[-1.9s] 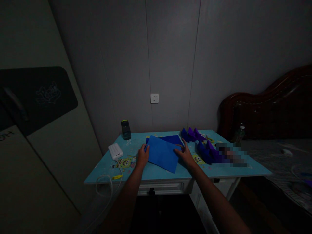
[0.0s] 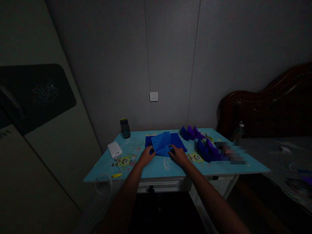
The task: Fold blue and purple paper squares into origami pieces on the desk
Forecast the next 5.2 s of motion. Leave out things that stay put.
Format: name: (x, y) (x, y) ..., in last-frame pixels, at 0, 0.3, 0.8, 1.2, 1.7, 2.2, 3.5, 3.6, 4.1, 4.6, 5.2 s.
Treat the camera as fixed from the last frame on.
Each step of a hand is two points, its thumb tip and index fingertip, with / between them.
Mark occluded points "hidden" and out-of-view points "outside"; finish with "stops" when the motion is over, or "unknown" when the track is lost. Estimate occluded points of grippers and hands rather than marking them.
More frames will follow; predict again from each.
light blue origami paper: (161, 144) (162, 144) (161, 144) (154, 143) (164, 151) (163, 150) (161, 151) (162, 152) stops
left hand: (155, 152)/(156, 150) (157, 152)/(157, 149) (154, 148)/(154, 147) (147, 141)/(145, 137) (162, 140)/(163, 137) (161, 143)/(163, 140) (160, 149)/(163, 147) (160, 150)/(164, 149) (161, 152)/(163, 148) (161, 151)/(160, 149) (161, 153)/(162, 147)
right hand: (169, 153)/(168, 147) (168, 154)/(166, 151) (167, 155)/(164, 153) (172, 151)/(170, 152) (177, 142)/(175, 146) (170, 143)/(172, 142) (167, 157)/(161, 147) (168, 160)/(163, 149) (166, 150)/(163, 150) (166, 149)/(163, 149) (169, 153)/(167, 144)

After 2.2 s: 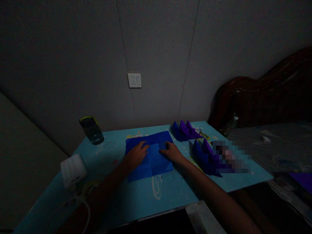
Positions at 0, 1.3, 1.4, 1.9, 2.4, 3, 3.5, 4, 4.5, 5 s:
light blue origami paper: (151, 161) (147, 165) (148, 166) (148, 165) (149, 165) (151, 164) (149, 163) (145, 157) (149, 147) (151, 146)
left hand: (147, 152)/(150, 147) (146, 160)/(150, 156) (147, 162)/(151, 158) (147, 172)/(150, 162) (147, 166)/(146, 162) (147, 169)/(149, 159) (147, 169)/(147, 148) (141, 162)/(141, 146) (138, 149)/(137, 146) (138, 150)/(139, 151)
right hand: (160, 151)/(162, 148) (156, 176)/(148, 160) (157, 183)/(150, 163) (155, 167)/(150, 165) (154, 162)/(150, 161) (158, 167)/(155, 151) (158, 167)/(155, 155) (155, 158)/(154, 152) (161, 144)/(159, 146) (162, 142)/(161, 143)

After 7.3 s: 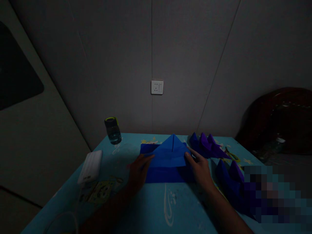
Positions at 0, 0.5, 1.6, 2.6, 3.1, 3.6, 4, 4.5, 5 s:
light blue origami paper: (170, 153) (166, 154) (164, 155) (168, 159) (165, 159) (163, 160) (163, 158) (167, 159) (167, 166)
left hand: (149, 160)/(153, 156) (144, 155)/(146, 151) (150, 155)/(150, 154) (148, 157)/(150, 154) (150, 154)/(152, 151) (147, 153)/(151, 151) (148, 153)/(141, 144) (151, 158)/(150, 153) (150, 158)/(146, 153)
right hand: (186, 153)/(184, 147) (182, 157)/(182, 163) (181, 155)/(178, 158) (182, 158)/(183, 157) (180, 159)/(183, 159) (178, 163)/(177, 156) (182, 161)/(181, 146) (182, 157)/(181, 154) (184, 159)/(183, 160)

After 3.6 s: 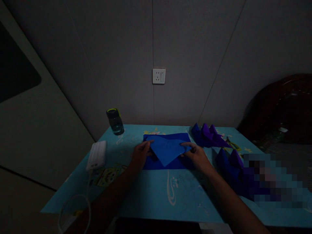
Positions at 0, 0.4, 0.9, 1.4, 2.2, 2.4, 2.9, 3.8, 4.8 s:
light blue origami paper: (166, 149) (166, 147) (170, 148) (170, 154) (173, 152) (173, 152) (170, 142) (166, 140) (169, 138)
left hand: (150, 142)/(154, 141) (151, 143)/(144, 134) (155, 147)/(153, 143) (153, 147)/(149, 142) (154, 148)/(152, 147) (155, 149)/(152, 149) (154, 145)/(152, 151) (152, 145)/(154, 139) (159, 152)/(159, 140)
right hand: (181, 151)/(180, 145) (185, 150)/(183, 136) (185, 145)/(183, 144) (186, 147)/(186, 149) (191, 144)/(191, 151) (192, 142)/(193, 151) (189, 142)/(186, 156) (184, 146)/(182, 137) (184, 147)/(182, 142)

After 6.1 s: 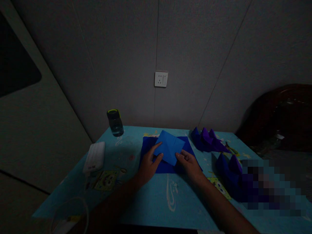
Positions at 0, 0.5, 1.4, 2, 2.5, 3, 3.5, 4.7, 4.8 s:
light blue origami paper: (169, 147) (169, 149) (170, 149) (169, 155) (170, 156) (174, 155) (172, 153) stops
left hand: (162, 153)/(161, 143) (161, 154)/(162, 145) (166, 160)/(165, 148) (160, 154)/(163, 157) (161, 154)/(163, 148) (163, 157)/(163, 145) (160, 153)/(162, 148) (163, 155)/(159, 159) (163, 155)/(160, 160)
right hand: (176, 153)/(172, 153) (176, 155)/(179, 160) (180, 153)/(181, 143) (181, 152)/(181, 157) (182, 151)/(184, 147) (186, 147)/(186, 147) (184, 148)/(181, 144) (184, 149)/(183, 155) (183, 150)/(183, 155)

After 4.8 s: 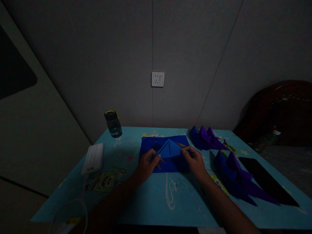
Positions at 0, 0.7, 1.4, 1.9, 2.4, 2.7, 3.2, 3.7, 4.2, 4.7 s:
light blue origami paper: (169, 150) (165, 158) (163, 154) (165, 155) (167, 156) (167, 156) (165, 157) (167, 158) (165, 152) (165, 155)
left hand: (161, 155)/(158, 160) (164, 159)/(164, 160) (161, 152)/(162, 158) (162, 155)/(159, 148) (161, 159)/(163, 148) (164, 167)/(162, 147) (167, 167)/(163, 148) (165, 162)/(163, 146) (157, 154)/(161, 150) (165, 159)/(164, 155)
right hand: (181, 149)/(181, 153) (176, 154)/(178, 152) (172, 155)/(171, 147) (170, 158)/(171, 163) (169, 158)/(170, 162) (167, 161)/(169, 161) (168, 163)/(170, 159) (174, 159)/(171, 150) (175, 157)/(168, 151) (169, 159)/(170, 156)

